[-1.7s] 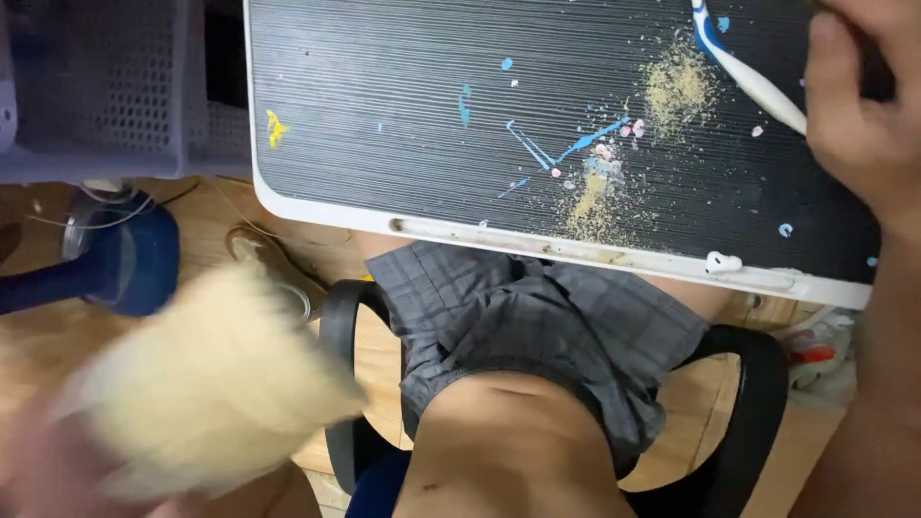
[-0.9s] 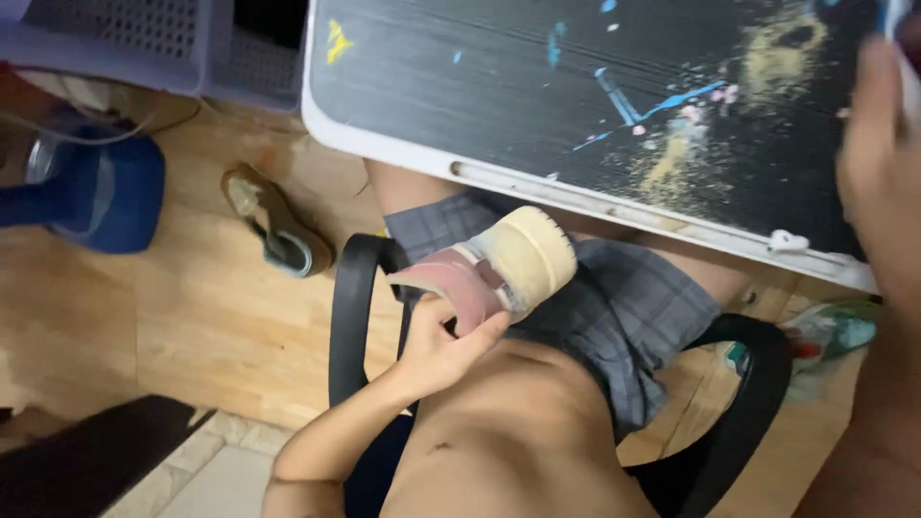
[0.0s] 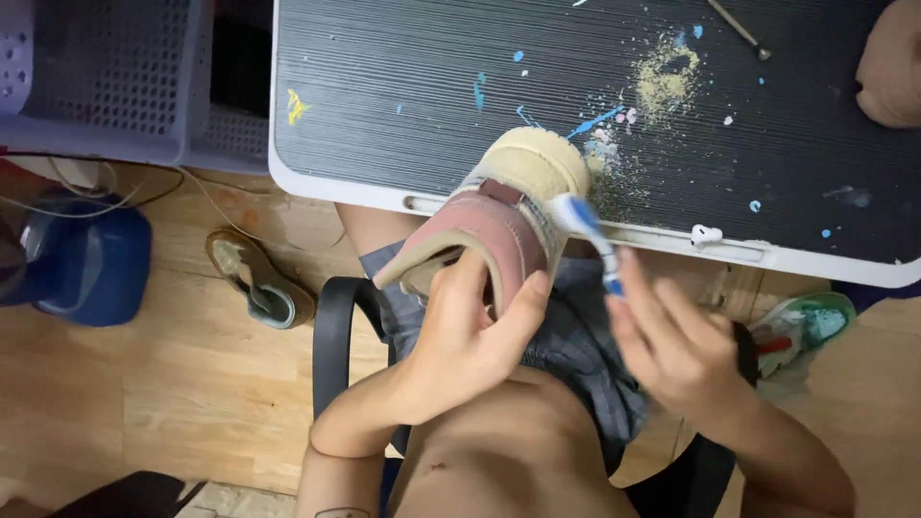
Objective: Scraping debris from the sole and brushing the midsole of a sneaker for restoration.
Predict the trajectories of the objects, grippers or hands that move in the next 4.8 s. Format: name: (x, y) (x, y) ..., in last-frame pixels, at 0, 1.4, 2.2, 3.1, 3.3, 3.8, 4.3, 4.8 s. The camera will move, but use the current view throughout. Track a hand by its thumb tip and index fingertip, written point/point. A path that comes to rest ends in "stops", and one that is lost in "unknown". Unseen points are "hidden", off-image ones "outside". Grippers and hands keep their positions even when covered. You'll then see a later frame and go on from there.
pink and cream high-top sneaker: (497, 216) (530, 226) (509, 260) (499, 285) (501, 282) (498, 286) (512, 280) (521, 246)
blue and white toothbrush: (610, 270) (655, 251) (659, 254) (675, 210) (648, 223) (612, 253) (665, 238) (668, 204)
left hand: (535, 276)/(505, 295) (568, 306)/(539, 316) (582, 340)/(549, 337) (536, 332)/(537, 356) (570, 351)/(553, 348) (578, 361)/(567, 358) (579, 351)/(551, 351) (571, 324)/(527, 342)
right hand: (622, 285)/(635, 255) (671, 284)/(671, 229) (706, 289)/(685, 248) (732, 276)/(666, 217) (722, 282)/(653, 221) (714, 289)/(633, 233) (733, 285)/(678, 235) (663, 250)/(671, 225)

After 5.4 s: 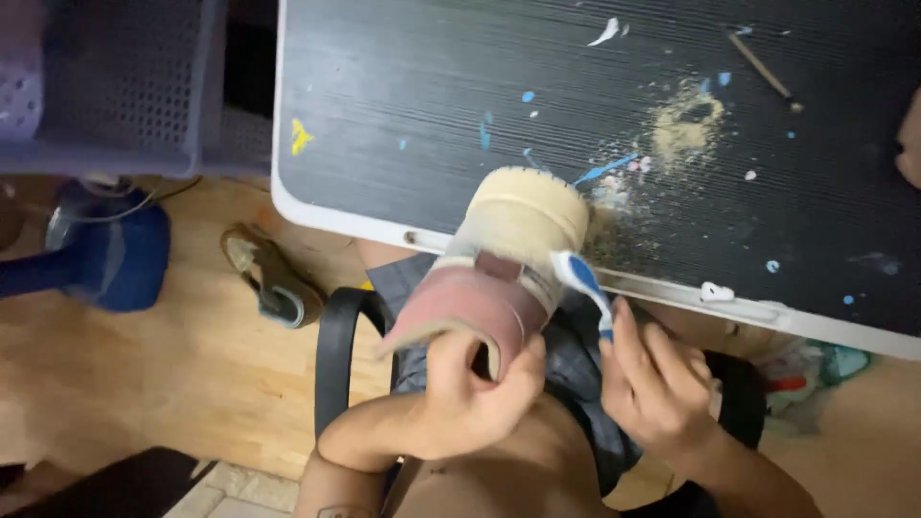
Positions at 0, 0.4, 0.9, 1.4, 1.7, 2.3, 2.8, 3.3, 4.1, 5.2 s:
pink and cream high-top sneaker: (492, 270) (480, 256) (475, 255) (477, 265) (469, 268) (483, 282) (508, 291) (522, 306) (439, 359) (446, 344)
blue and white toothbrush: (604, 319) (583, 310) (573, 296) (564, 300) (565, 286) (596, 299) (614, 333) (672, 295) (716, 282) (706, 236)
left hand: (532, 344)/(499, 353) (504, 308)/(474, 342) (490, 272)/(473, 309) (453, 250)/(443, 277) (445, 261)/(405, 295) (478, 323)/(445, 346) (510, 367)/(476, 386) (521, 382)/(480, 395) (422, 367)/(397, 378) (464, 308)/(473, 306)
right hand: (605, 344)/(617, 309) (593, 321)/(609, 287) (581, 316)/(598, 282) (576, 321)/(588, 285) (576, 318)/(587, 281) (610, 313)/(624, 274) (632, 356)/(642, 317) (676, 346)/(689, 318) (745, 299)/(739, 269) (785, 212)/(719, 227)

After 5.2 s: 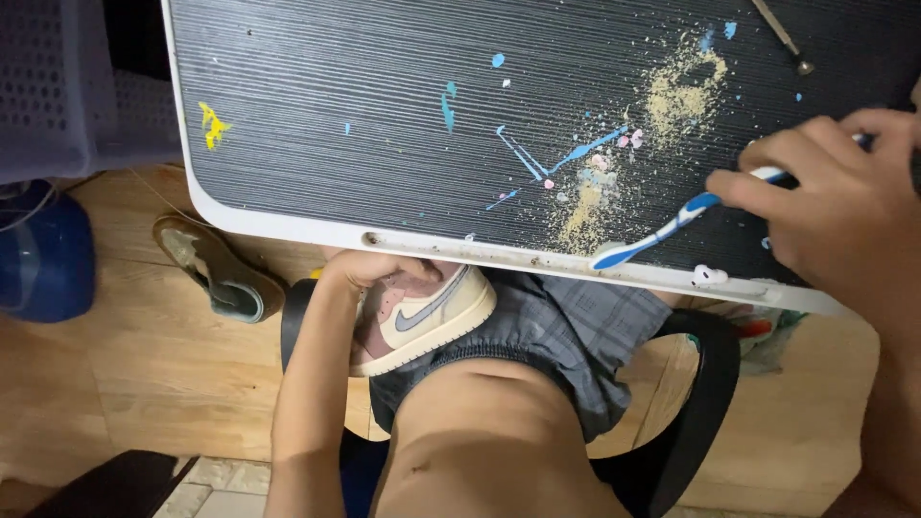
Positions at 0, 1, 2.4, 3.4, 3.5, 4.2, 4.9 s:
pink and cream high-top sneaker: (420, 319) (422, 316) (427, 318) (424, 318) (424, 318) (422, 334) (319, 459)
blue and white toothbrush: (708, 200) (674, 176) (749, 151) (810, 108) stops
left hand: (437, 280)/(446, 275) (445, 271)/(450, 269) (451, 277)/(421, 274) (449, 278)/(424, 276) (450, 278)/(422, 277) (426, 313)/(411, 310) outside/(247, 494)
right hand: (796, 167)/(720, 187) (712, 176)/(710, 171) (780, 168)/(780, 178) (583, 243)/(596, 177) (577, 241)/(592, 175) (659, 174)/(632, 174) (680, 160)/(675, 184)

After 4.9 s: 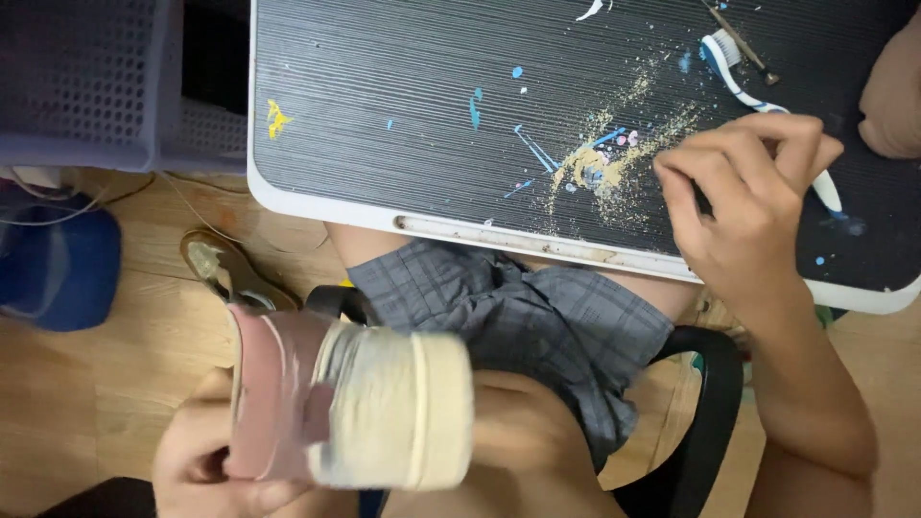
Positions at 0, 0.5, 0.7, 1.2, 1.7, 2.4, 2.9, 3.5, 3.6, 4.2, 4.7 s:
pink and cream high-top sneaker: (345, 403) (489, 261) (508, 263) (509, 260) (480, 303) (435, 388) (429, 380) (450, 342) (450, 338) (440, 325) (447, 333)
left hand: (294, 480)/(280, 423) (495, 272)/(445, 288) (510, 244)/(466, 266) (518, 248)/(482, 263) (421, 356)/(392, 346) (377, 432)/(330, 429) (375, 437)/(334, 433) (453, 318)/(426, 347) (453, 319)/(428, 347) (436, 299)/(414, 336) (454, 314)/(426, 345)
right hand: (666, 147)/(663, 166) (592, 382)/(584, 275) (594, 311)/(604, 181) (593, 314)/(586, 205) (584, 476)/(541, 351) (546, 463)/(515, 363) (494, 495)/(486, 400) (460, 384)/(449, 359) (464, 387)/(455, 368) (469, 390)/(461, 357) (472, 360)/(469, 340)

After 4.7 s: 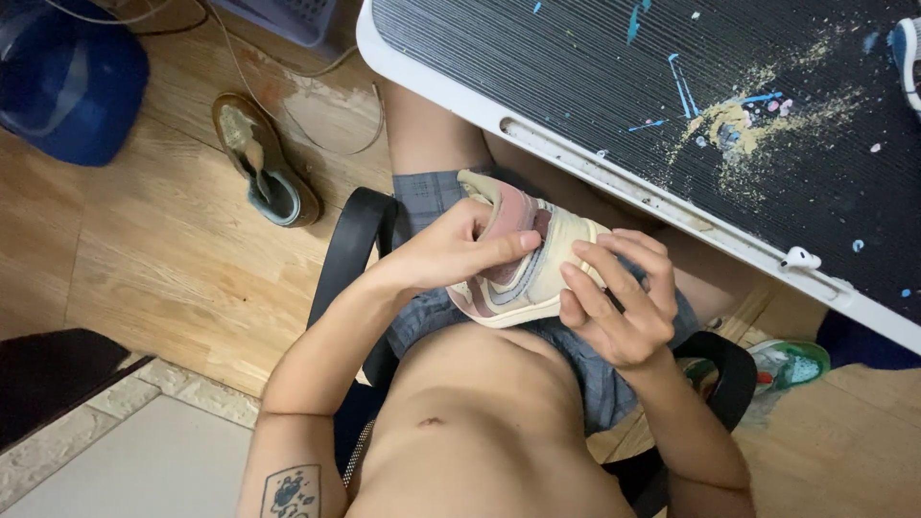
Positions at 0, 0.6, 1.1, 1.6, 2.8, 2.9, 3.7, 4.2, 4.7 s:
pink and cream high-top sneaker: (521, 259) (528, 261) (532, 274) (509, 292) outside outside (513, 47) (465, 100) (493, 69)
small metal screwdriver: outside outside outside outside outside outside outside (853, 69) (717, 155)
left hand: (535, 242)/(494, 266) (541, 248)/(500, 271) (534, 262)/(491, 280) (479, 290)/(436, 274) (534, 139)/(536, 157) (556, 160)/(527, 174) (623, 161)/(628, 127) (521, 200)/(576, 180) (556, 149)/(585, 99)
right hand: (554, 288)/(554, 268) (563, 295)/(563, 282) (584, 335)/(574, 266) (553, 375)/(542, 316) outside outside outside (786, 190)/(734, 182) (689, 173)/(682, 154)

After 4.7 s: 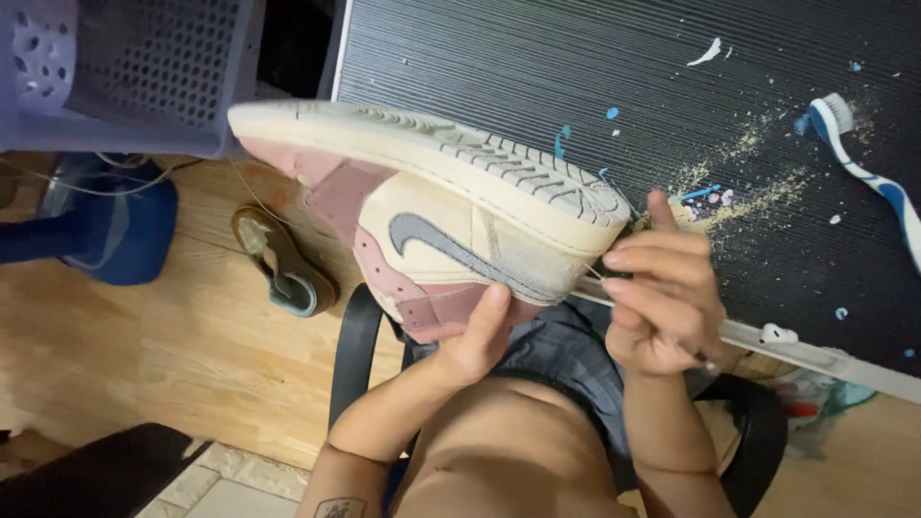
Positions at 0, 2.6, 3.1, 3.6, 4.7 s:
pink and cream high-top sneaker: (432, 216) (424, 138) (426, 142) (425, 145) (454, 170)
small metal screwdriver: (633, 298) hidden hidden hidden (639, 276)
left hand: (499, 280)/(524, 222) (457, 232)/(430, 173) (455, 231)/(432, 172) (459, 233)/(443, 194) (541, 287)/(545, 228)

